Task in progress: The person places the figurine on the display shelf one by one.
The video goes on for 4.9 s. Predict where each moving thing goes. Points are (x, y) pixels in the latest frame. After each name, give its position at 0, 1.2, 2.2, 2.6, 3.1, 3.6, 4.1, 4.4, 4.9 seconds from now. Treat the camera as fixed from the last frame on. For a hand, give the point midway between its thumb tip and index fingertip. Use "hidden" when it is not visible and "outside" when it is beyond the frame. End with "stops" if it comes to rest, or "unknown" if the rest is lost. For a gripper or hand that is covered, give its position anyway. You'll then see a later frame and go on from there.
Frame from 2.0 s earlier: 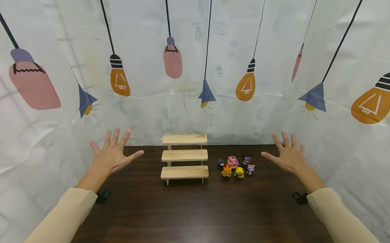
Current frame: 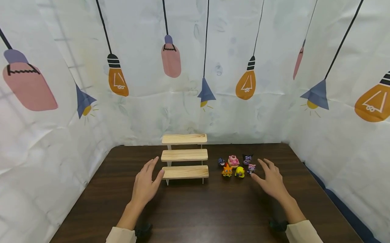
small pink and white figurine: (251, 169) (251, 169) (251, 169) (251, 169) (252, 168) (253, 165) (247, 159) (240, 156) (221, 159)
right hand: (251, 168) (247, 167) (247, 170) (247, 169) (248, 168) (248, 165) (243, 158) (235, 156) (215, 159)

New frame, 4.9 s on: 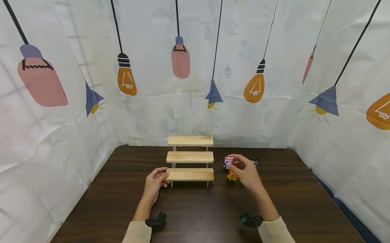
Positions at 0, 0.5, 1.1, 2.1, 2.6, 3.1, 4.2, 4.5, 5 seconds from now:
small pink and white figurine: (229, 162) (208, 162) (191, 154) (179, 151) (176, 151) stops
right hand: (222, 162) (200, 162) (183, 154) (171, 151) (168, 152) (167, 151) (167, 151) (167, 152) (179, 156)

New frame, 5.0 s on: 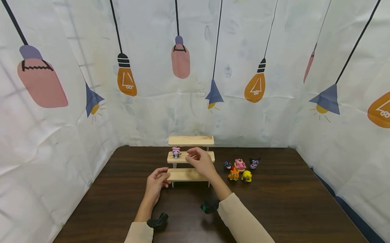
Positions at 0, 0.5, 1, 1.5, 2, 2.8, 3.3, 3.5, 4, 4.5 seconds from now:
right hand: (180, 156) (209, 163) (235, 163) (243, 165) (243, 173) (242, 176) (242, 177) (242, 176) (243, 172) (243, 170)

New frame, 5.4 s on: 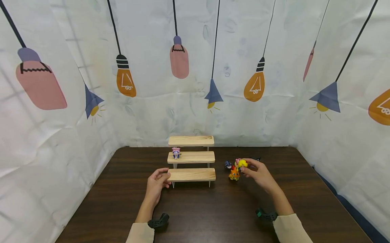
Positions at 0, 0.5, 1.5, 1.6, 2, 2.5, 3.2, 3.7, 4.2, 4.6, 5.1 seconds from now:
yellow-haired figurine: (243, 165) (236, 163) (213, 151) (210, 150) (203, 151) (197, 151) (192, 150) stops
right hand: (236, 166) (230, 164) (206, 152) (203, 151) (195, 152) (189, 151) (184, 151) stops

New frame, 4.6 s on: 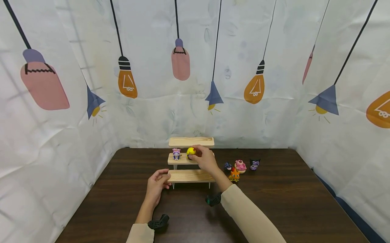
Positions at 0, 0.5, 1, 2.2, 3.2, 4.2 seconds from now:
right hand: (183, 152) (184, 152) (183, 152) (190, 155) (233, 165) (232, 176)

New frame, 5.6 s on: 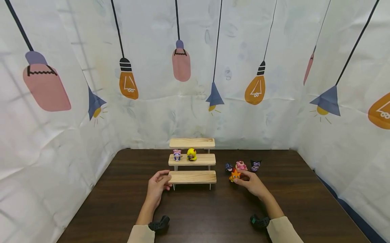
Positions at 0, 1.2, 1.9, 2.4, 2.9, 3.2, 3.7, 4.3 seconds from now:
orange spiky figurine: (235, 175) (236, 172) (235, 170) (232, 168) (225, 166) (219, 163) (210, 158) (208, 156)
right hand: (231, 177) (232, 175) (231, 171) (227, 170) (219, 169) (213, 166) (204, 161) (200, 157)

